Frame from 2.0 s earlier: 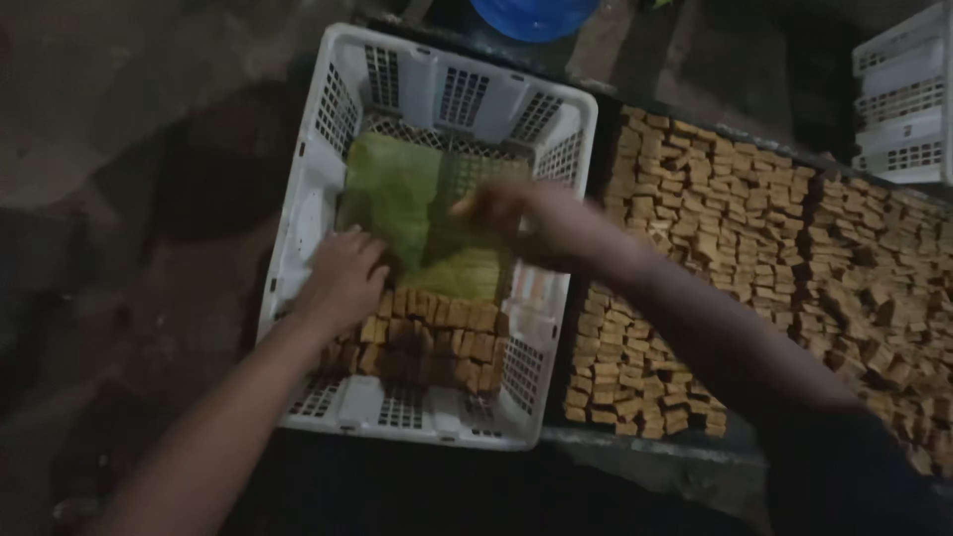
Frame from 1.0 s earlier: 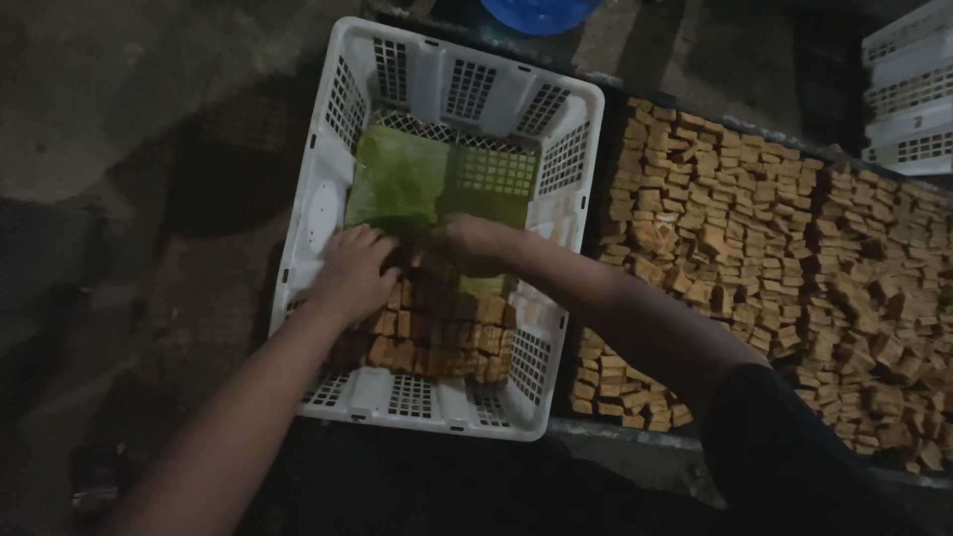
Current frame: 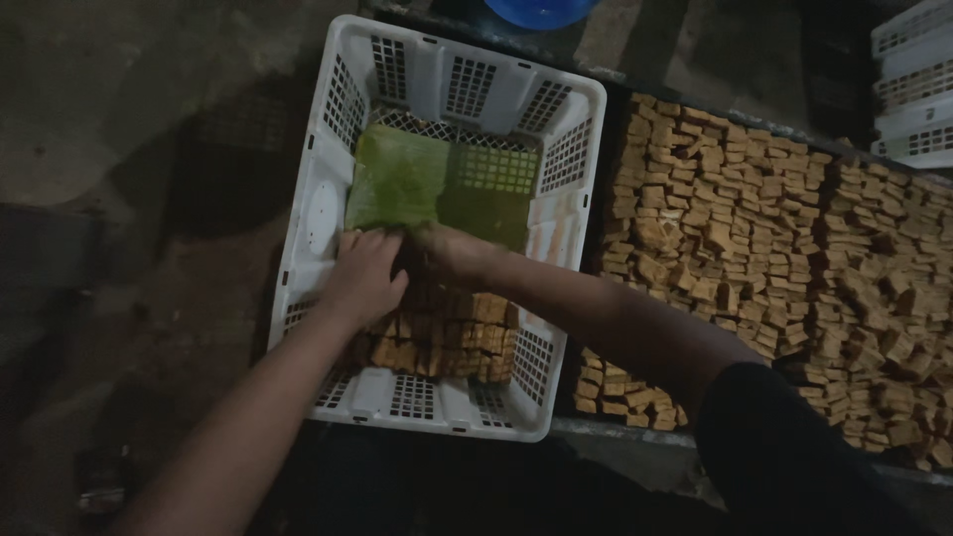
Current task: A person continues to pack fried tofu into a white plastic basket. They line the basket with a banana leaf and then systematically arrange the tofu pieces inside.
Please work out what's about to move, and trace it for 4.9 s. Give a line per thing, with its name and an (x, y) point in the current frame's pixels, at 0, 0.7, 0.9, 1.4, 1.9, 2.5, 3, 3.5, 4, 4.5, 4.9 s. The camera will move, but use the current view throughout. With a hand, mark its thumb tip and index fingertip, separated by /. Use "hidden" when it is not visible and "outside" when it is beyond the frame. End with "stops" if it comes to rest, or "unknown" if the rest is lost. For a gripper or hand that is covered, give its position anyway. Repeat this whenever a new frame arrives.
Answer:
bunch of fried tofu pieces: (588, 390) (588, 390) (588, 390) (589, 385) (591, 388) (590, 379) (584, 380) (614, 370) (444, 261) (452, 260) (466, 262)
left hand: (407, 270)/(398, 248) (422, 277)/(422, 255) (420, 285)/(422, 251) (416, 288)/(422, 253) (421, 287)/(426, 253) (423, 289)/(426, 254) (424, 288)/(424, 254) (423, 291)/(423, 258) (418, 289)/(421, 256) (425, 275)/(428, 248) (448, 266)/(446, 265)
right hand: (410, 268)/(402, 255) (552, 233)/(547, 211) (610, 338)/(605, 317) (579, 402)/(584, 358) (587, 416)/(583, 400) (582, 387)/(586, 359) (601, 387)/(585, 346) (609, 392)/(608, 351) (469, 283)/(447, 285) (477, 277)/(446, 249) (480, 277)/(482, 249)

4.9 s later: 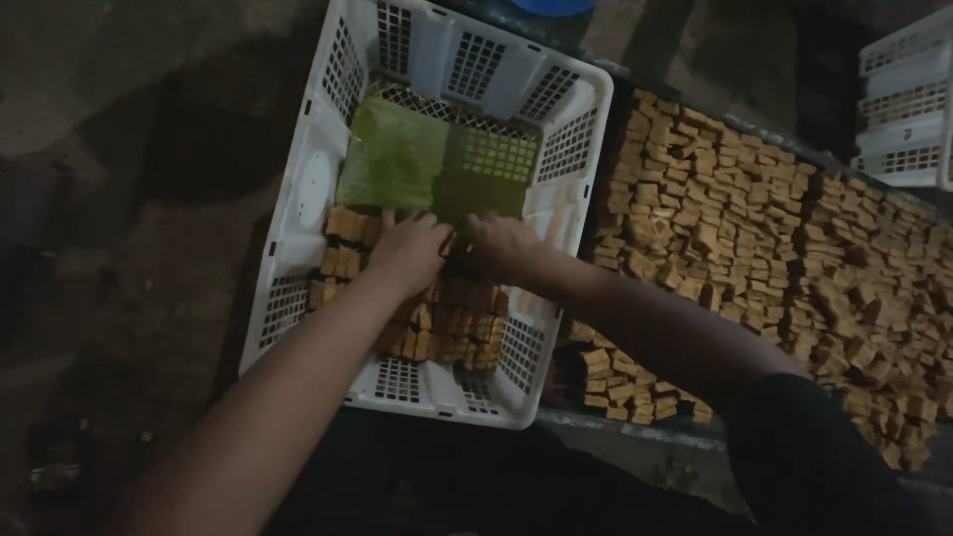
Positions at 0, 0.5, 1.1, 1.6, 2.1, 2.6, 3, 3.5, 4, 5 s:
bunch of fried tofu pieces: (459, 247) (457, 246) (460, 263) (456, 264) (429, 259) stops
bunch of fried tofu pieces: hidden hidden (585, 322) (594, 309) (587, 311) (565, 269) (373, 182) (351, 204) (353, 210) (349, 199)
left hand: (442, 250)/(440, 249) (451, 264)/(443, 238) (460, 273)/(473, 251) (471, 273)/(468, 255) (478, 275)/(465, 257) (485, 268)/(468, 260) (483, 259)/(470, 251) (386, 235)/(385, 233) (380, 205)/(383, 204) (380, 219)/(372, 193)
right hand: (473, 263)/(477, 235) (449, 262)/(457, 248) (491, 268)/(491, 274) (592, 335)/(596, 295) (567, 350)/(586, 300) (567, 311)/(567, 238) (421, 211)/(394, 189) (384, 195)/(386, 201) (412, 231)/(416, 210) (591, 277)/(616, 233)

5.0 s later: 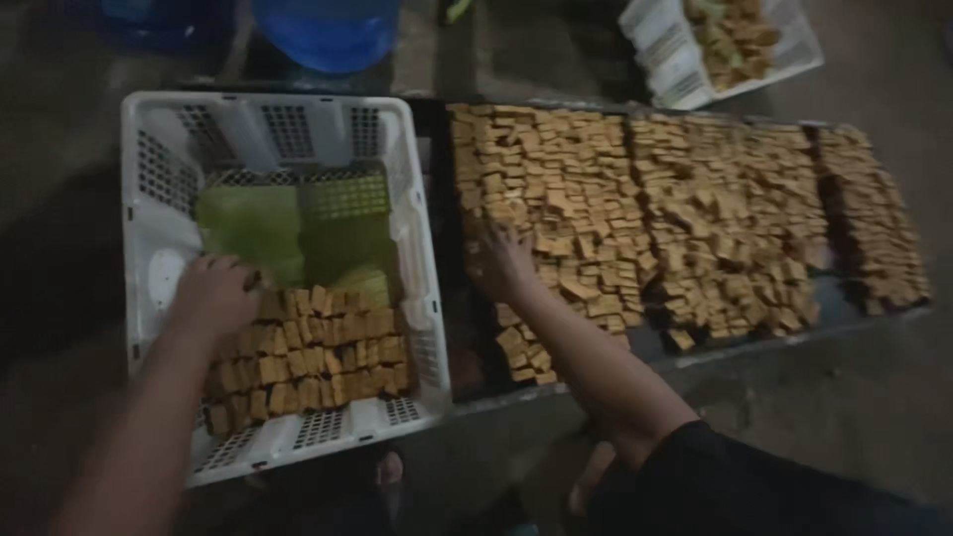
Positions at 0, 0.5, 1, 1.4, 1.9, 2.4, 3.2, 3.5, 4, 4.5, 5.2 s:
bunch of fried tofu pieces: (478, 253) (461, 250) (283, 258) (284, 260) (302, 274) (306, 267) stops
bunch of fried tofu pieces: hidden hidden hidden hidden (447, 203) (468, 209) (453, 216) (455, 221) (454, 224) (466, 234) (461, 236)
left hand: (261, 289)/(248, 270) (263, 288)/(256, 272) (253, 293)/(259, 253) (274, 279)/(262, 262) (320, 281)/(313, 268) (319, 270)/(322, 259) stops
right hand: (471, 267)/(476, 222) (463, 265)/(473, 242) (333, 259)/(313, 256) (338, 264)/(303, 245) (358, 250)/(338, 229) (462, 220)/(467, 190) (440, 239)/(452, 187) (441, 240)/(425, 215) (445, 234)/(425, 218) (465, 253)/(447, 220) (452, 255)/(446, 232)

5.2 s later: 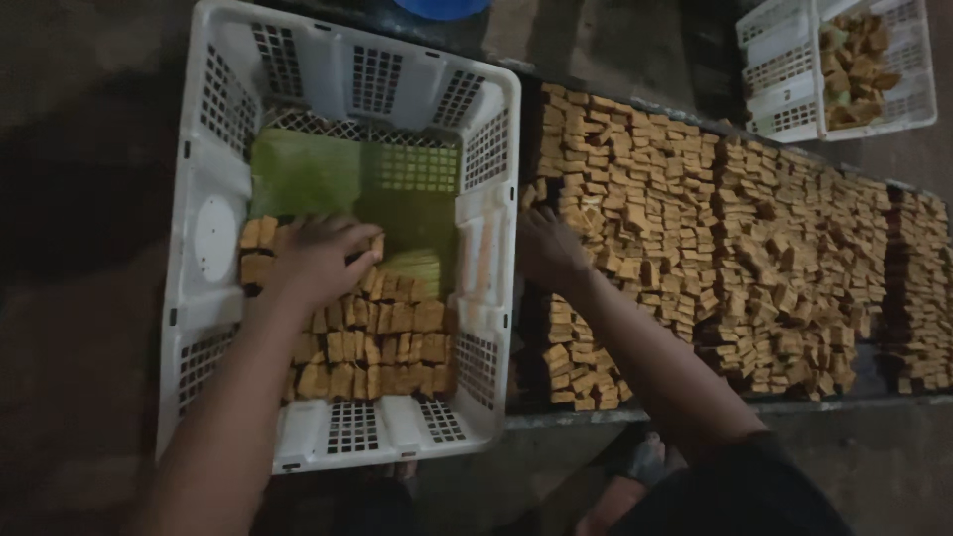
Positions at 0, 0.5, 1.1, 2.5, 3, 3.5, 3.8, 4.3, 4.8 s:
bunch of fried tofu pieces: (530, 238) (427, 272) (438, 281) stops
left hand: (377, 250)/(373, 235) (376, 262)/(381, 237) (376, 265)/(384, 245) (442, 293)/(435, 290) (441, 292)/(444, 268) (445, 290)/(439, 266) (433, 279)/(429, 255) (392, 239)/(389, 216) (391, 245)/(385, 216)
right hand: (514, 256)/(513, 230) (417, 291)/(434, 271) (450, 267)/(447, 279) outside unknown

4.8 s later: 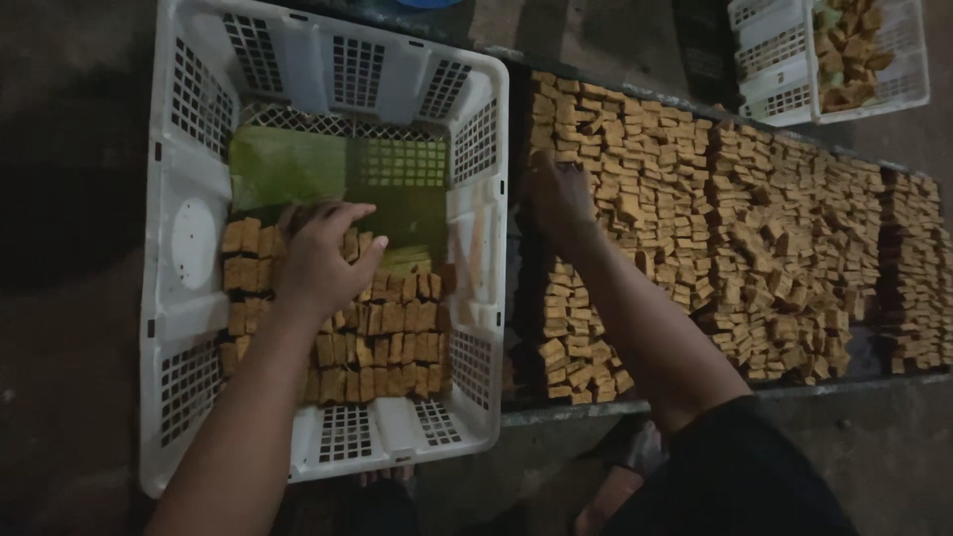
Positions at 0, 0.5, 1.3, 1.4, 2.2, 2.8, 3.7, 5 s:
bunch of fried tofu pieces: (536, 171) (538, 167) (526, 174) (526, 177) (437, 227) (394, 231) (406, 248) (413, 260)
bunch of fried tofu pieces: hidden hidden hidden hidden hidden hidden (530, 134) (549, 120)
left hand: (383, 242)/(376, 212) (373, 238)/(363, 206) (358, 234)/(353, 205) (358, 232)/(352, 205) (363, 230)/(346, 238) (352, 234)/(357, 202) (395, 245)/(388, 216) (419, 258)/(413, 241)
right hand: (537, 185)/(533, 171) (528, 183)/(539, 163) (501, 200)/(502, 165) (505, 207)/(500, 169) (449, 237)/(427, 226) (425, 243)/(375, 203) (389, 246)/(413, 244) (532, 142)/(539, 116)

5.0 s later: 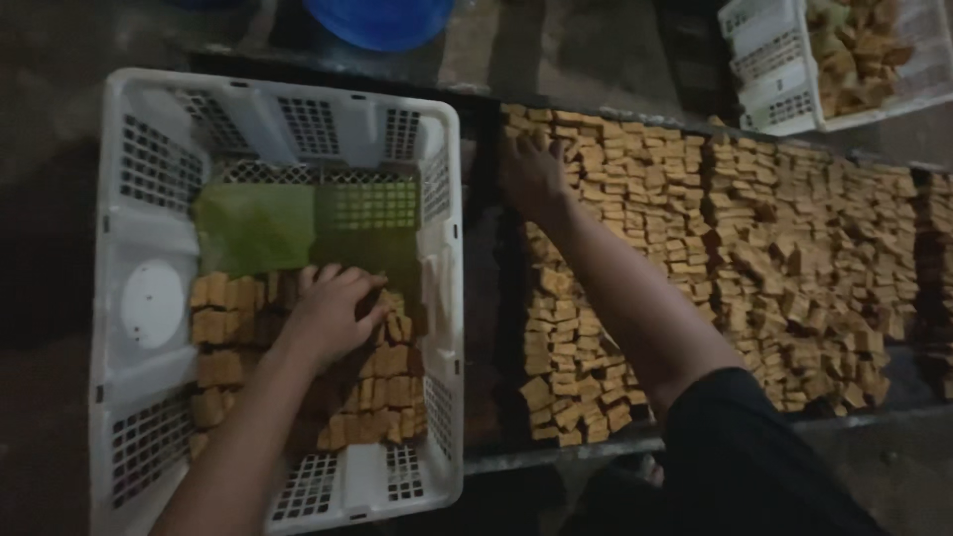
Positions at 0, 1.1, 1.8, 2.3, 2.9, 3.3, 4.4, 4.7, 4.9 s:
bunch of fried tofu pieces: (375, 304) (372, 296) (343, 295) (343, 295) hidden hidden hidden hidden hidden
bunch of fried tofu pieces: (517, 152) (393, 231) (395, 287) (395, 291) (395, 304) stops
left hand: (380, 302)/(378, 283) (395, 304)/(376, 282) (282, 264)/(249, 230) (331, 239)/(316, 234) (401, 308)/(386, 248) (387, 302)/(382, 241) (406, 302)/(410, 272) (410, 295)/(407, 267) (414, 297)/(411, 271)
right hand: (503, 173)/(508, 147) (378, 246)/(376, 236) (396, 275)/(402, 275) (383, 282)/(391, 287) (384, 271)/(392, 268) (379, 266)/(399, 285) (443, 188)/(448, 186) (426, 215)/(426, 213) (453, 191)/(456, 186)

